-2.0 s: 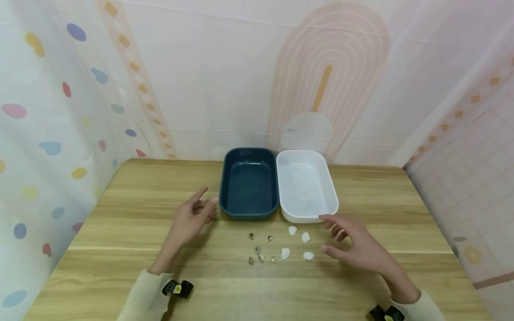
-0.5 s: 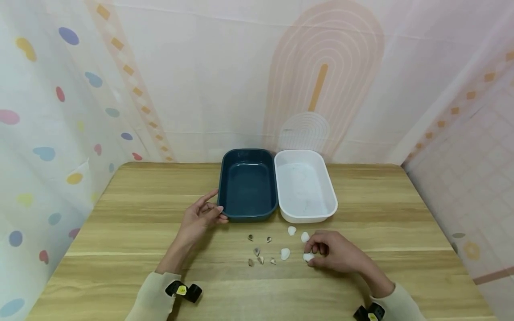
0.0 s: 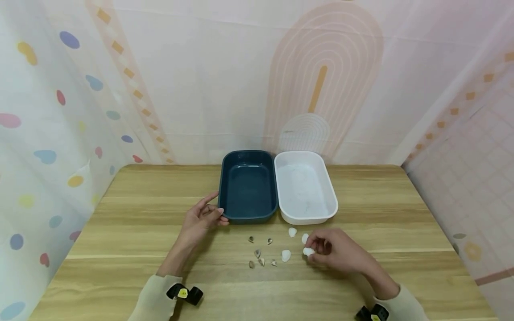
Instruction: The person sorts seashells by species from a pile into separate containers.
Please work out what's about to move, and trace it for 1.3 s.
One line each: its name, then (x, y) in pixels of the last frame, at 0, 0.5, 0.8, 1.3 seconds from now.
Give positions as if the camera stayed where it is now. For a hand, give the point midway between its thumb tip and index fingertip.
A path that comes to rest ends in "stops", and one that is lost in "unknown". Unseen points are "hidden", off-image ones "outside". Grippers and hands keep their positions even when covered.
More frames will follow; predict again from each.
white clam shell: (308, 251) (302, 235) (296, 221) (286, 206)
right hand: (295, 253) (289, 237) (284, 224) (274, 208)

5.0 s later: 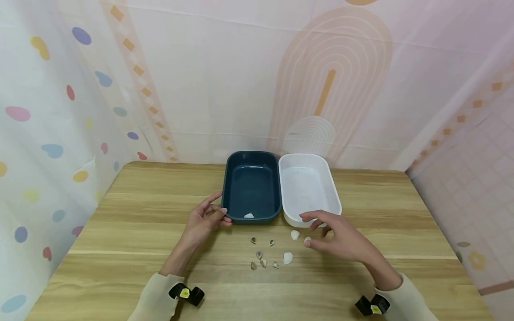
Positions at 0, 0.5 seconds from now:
right hand: (290, 229) (295, 241)

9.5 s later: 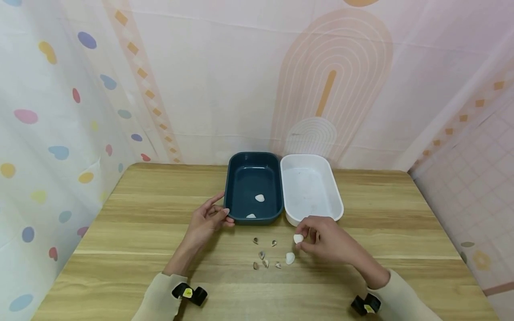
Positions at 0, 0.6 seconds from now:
white clam shell: (298, 238) (289, 216)
right hand: (285, 240) (276, 218)

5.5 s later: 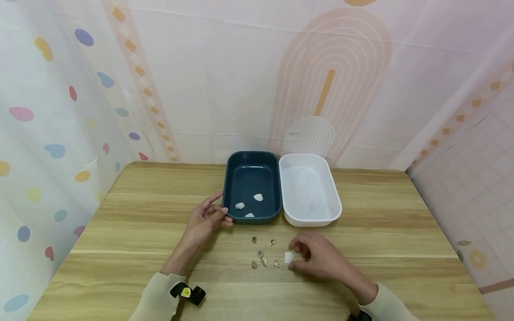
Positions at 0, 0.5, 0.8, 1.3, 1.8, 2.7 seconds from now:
white clam shell: (288, 257) (288, 259) (291, 258) (292, 256) (290, 247) (281, 213)
right hand: (278, 257) (275, 259) (278, 258) (280, 256) (277, 248) (269, 213)

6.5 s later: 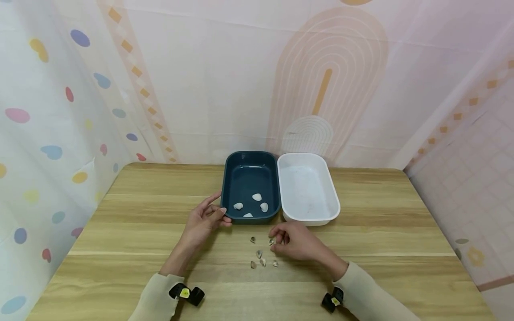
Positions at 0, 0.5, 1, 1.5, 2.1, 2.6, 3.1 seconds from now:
small brown spiral shell: (271, 242) (272, 242) (275, 244) (280, 237) (290, 219) (300, 201) (304, 189)
right hand: (260, 243) (260, 244) (265, 245) (269, 236) (278, 218) (286, 200) (291, 189)

